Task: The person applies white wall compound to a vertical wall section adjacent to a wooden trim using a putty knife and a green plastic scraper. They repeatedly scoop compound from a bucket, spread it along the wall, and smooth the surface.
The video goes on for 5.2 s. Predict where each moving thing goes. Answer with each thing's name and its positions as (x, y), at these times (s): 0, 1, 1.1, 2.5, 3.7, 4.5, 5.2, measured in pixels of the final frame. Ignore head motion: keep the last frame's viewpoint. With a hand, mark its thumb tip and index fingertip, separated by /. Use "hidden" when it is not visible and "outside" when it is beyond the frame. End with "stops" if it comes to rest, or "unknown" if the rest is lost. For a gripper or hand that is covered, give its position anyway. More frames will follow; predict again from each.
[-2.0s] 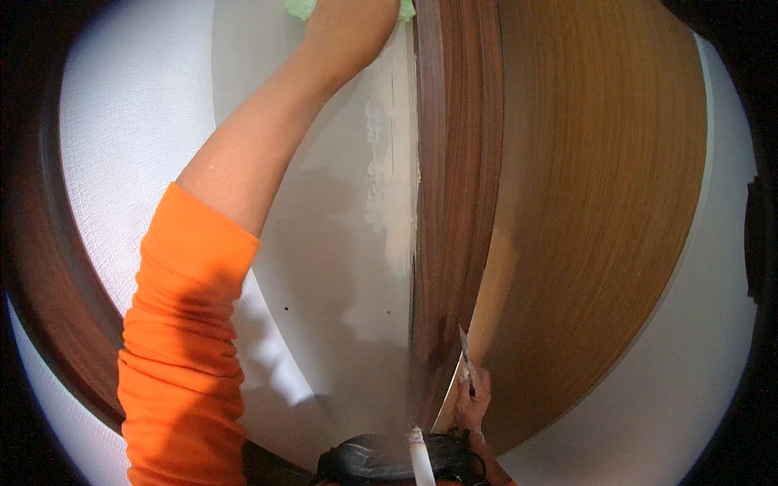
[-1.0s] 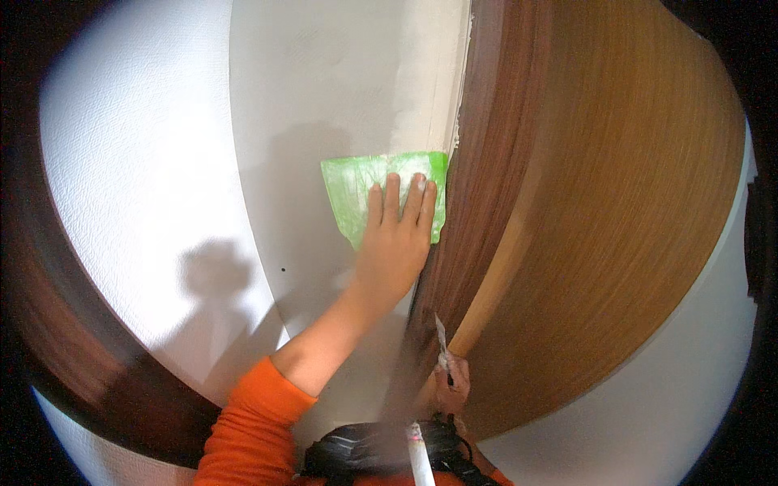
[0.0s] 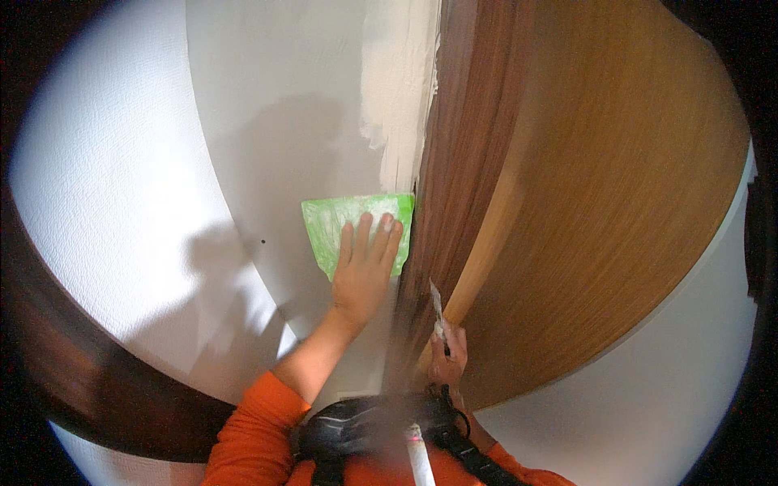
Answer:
green plastic scraper: (355, 228) (346, 184) (348, 194) (356, 157) outside (343, 149) (373, 217)
metal putty knife: (440, 321) (437, 323) (438, 323) (450, 313) hidden (464, 298) (464, 288)
left hand: (378, 258)/(399, 222) (372, 205)/(397, 167) (374, 220)/(398, 181) (388, 179)/(404, 136) (422, 23)/outside (335, 199)/(337, 144) (367, 239)/(370, 229)
right hand: (433, 339)/(440, 321) (432, 341)/(437, 324) (431, 342)/(437, 325) (447, 335)/(449, 322) (456, 317)/(464, 306) (460, 324)/(466, 310) (476, 295)/(467, 288)

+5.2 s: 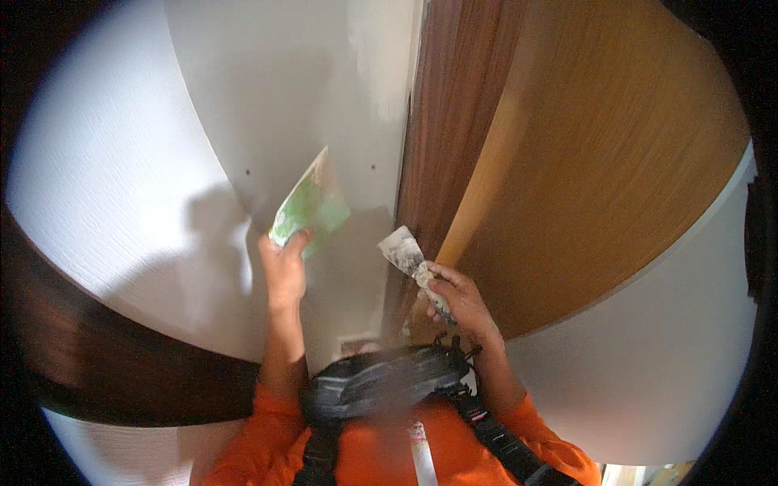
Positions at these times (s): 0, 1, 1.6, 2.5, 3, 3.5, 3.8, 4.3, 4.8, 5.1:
green plastic scraper: (311, 207) (328, 194) (331, 213) (365, 251) (352, 236) (321, 112) (347, 113) (359, 117) (339, 83) (349, 94)
metal putty knife: (419, 272) (410, 252) (414, 234) (427, 194) (435, 218) (448, 247) (449, 248) stops
left hand: (305, 231)/(309, 219) (316, 221)/(314, 203) (314, 231)/(323, 204) (319, 234)/(343, 218) (315, 234)/(324, 210) (333, 161)/(364, 108) (354, 159)/(391, 115) (383, 155)/(411, 116) (367, 119)/(406, 70) (384, 133)/(417, 90)
right hand: (429, 282)/(424, 271) (427, 258)/(411, 250) (430, 242)/(408, 227) (435, 222)/(432, 194) (436, 248)/(438, 221) (450, 268)/(455, 251) (449, 268)/(456, 249) (457, 274)/(464, 255) (451, 276)/(457, 259) (450, 277)/(457, 258)

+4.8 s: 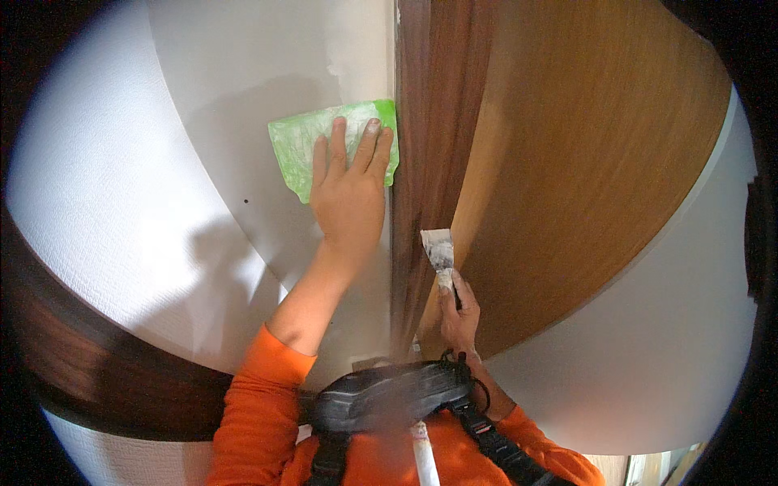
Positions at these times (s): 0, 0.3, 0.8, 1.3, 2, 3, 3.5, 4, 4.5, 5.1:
green plastic scraper: (331, 146) (339, 151) (348, 215) (323, 134) (301, 105) (351, 222) (342, 241) (331, 262) (379, 306) (359, 270)
metal putty knife: (444, 271) (443, 271) (442, 274) (439, 273) (439, 273) (439, 274) (431, 262) (446, 252) (453, 233) (437, 271)
left hand: (357, 173)/(385, 129) (373, 181)/(396, 142) (373, 243)/(393, 205) (356, 163)/(385, 116) (335, 135)/(362, 85) (369, 250)/(385, 212) (330, 274)/(319, 233) (317, 284)/(335, 251) (333, 298)/(351, 270) (336, 291)/(330, 249)
right hand: (444, 291)/(448, 275) (443, 292)/(448, 274) (441, 294)/(446, 278) (440, 294)/(444, 277) (439, 292)/(443, 276) (442, 287)/(448, 269) (445, 282)/(431, 254) (463, 281)/(449, 243) (455, 263)/(459, 240) (439, 289)/(441, 270)

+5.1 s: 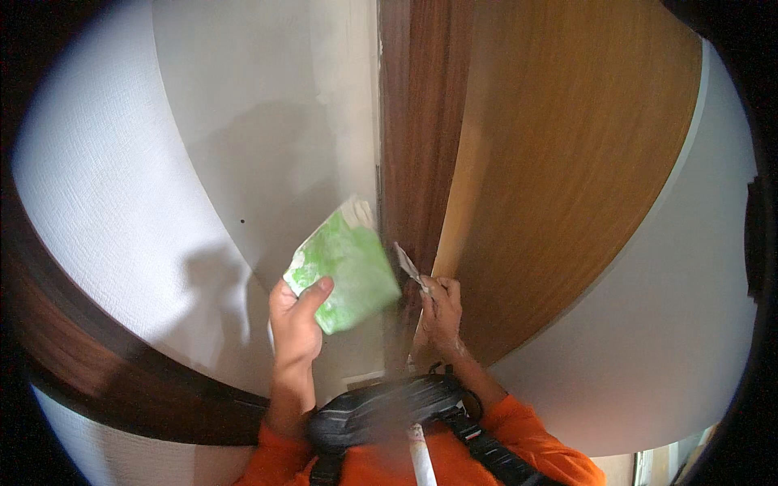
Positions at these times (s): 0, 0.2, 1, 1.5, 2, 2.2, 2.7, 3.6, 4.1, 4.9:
green plastic scraper: (344, 267) (313, 213) (327, 223) (269, 230) (295, 232) (307, 243) (275, 247) (207, 287) (216, 281) (213, 245)
metal putty knife: (419, 279) (422, 300) (417, 314) (398, 264) (378, 267) (380, 250) (381, 268) (320, 210) (320, 246) (350, 215)
left hand: (325, 285)/(320, 251) (323, 250)/(338, 203) (350, 250)/(369, 224) (274, 257)/(261, 222) (281, 263)/(279, 229) (286, 271)/(299, 239) (253, 266)/(247, 240) (198, 317)/(186, 302) (204, 313)/(185, 289) (203, 279)/(187, 252)
right hand: (423, 296)/(423, 277) (423, 315)/(425, 300) (414, 329)/(419, 315) (400, 290)/(402, 270) (387, 290)/(383, 266) (393, 273)/(388, 247) (387, 278)/(374, 270) (321, 215)/(311, 202) (318, 252)/(304, 247) (348, 217)/(344, 223)

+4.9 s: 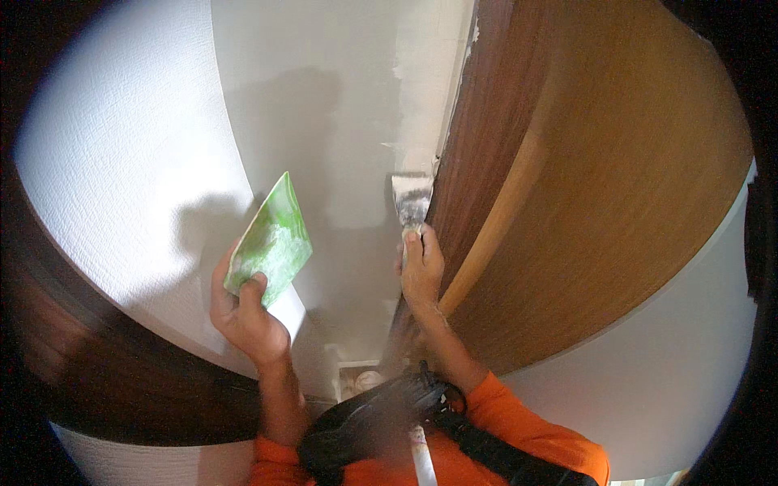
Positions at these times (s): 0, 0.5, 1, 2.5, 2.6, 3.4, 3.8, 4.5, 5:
green plastic scraper: (271, 241) (272, 254) (270, 250) (286, 251) (289, 251) (314, 270) (320, 272) (318, 275) (306, 233)
metal putty knife: (412, 224) (401, 240) (403, 226) (403, 169) (401, 210) (379, 241) (378, 223) (384, 262) (383, 287)
left hand: (257, 279)/(237, 244) (260, 288)/(237, 256) (258, 284)/(241, 251) (269, 276)/(258, 246) (270, 272)/(260, 246) (281, 263)/(291, 246) (290, 255)/(307, 243) (298, 251)/(316, 241) (289, 246)/(287, 231)
right hand: (412, 226)/(404, 230) (400, 243)/(393, 247) (403, 229)/(395, 235) (399, 171)/(394, 183) (395, 213)/(393, 222) (386, 254)/(377, 235) (367, 226)/(354, 231) (388, 253)/(391, 253) (377, 289)/(374, 286)

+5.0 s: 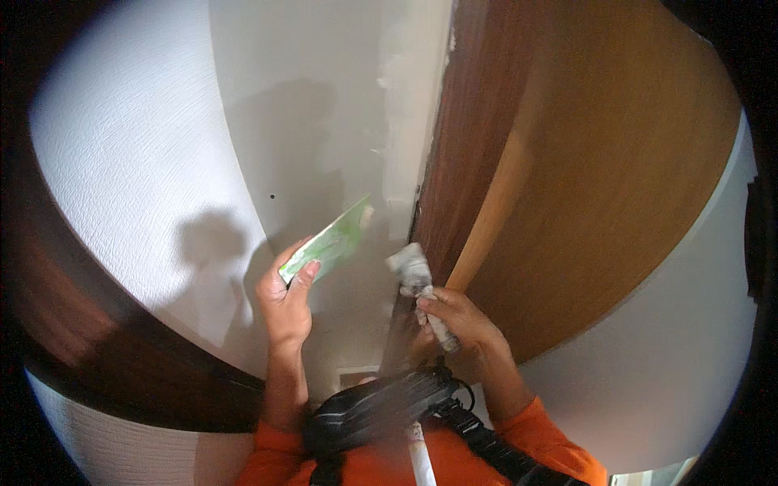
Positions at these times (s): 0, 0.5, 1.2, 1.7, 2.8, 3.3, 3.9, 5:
green plastic scraper: (329, 244) (332, 282) (386, 338) (360, 279) (386, 240) (389, 214) (380, 253) (352, 7)
metal putty knife: (424, 293) (438, 312) (439, 289) (450, 312) (455, 342) (462, 342) (459, 337) (448, 338)
left hand: (311, 263)/(305, 245) (315, 300)/(311, 278) (353, 318)/(368, 298) (353, 305)/(356, 282) (403, 270)/(423, 256) (415, 258)/(439, 236) (406, 286)/(429, 264) (390, 39)/(417, 17)
right hand: (420, 296)/(411, 295) (446, 308)/(436, 310) (441, 296)/(443, 274) (446, 326)/(450, 308) (450, 350)/(455, 339) (457, 350)/(464, 339) (452, 346)/(459, 334) (441, 351)/(444, 344)

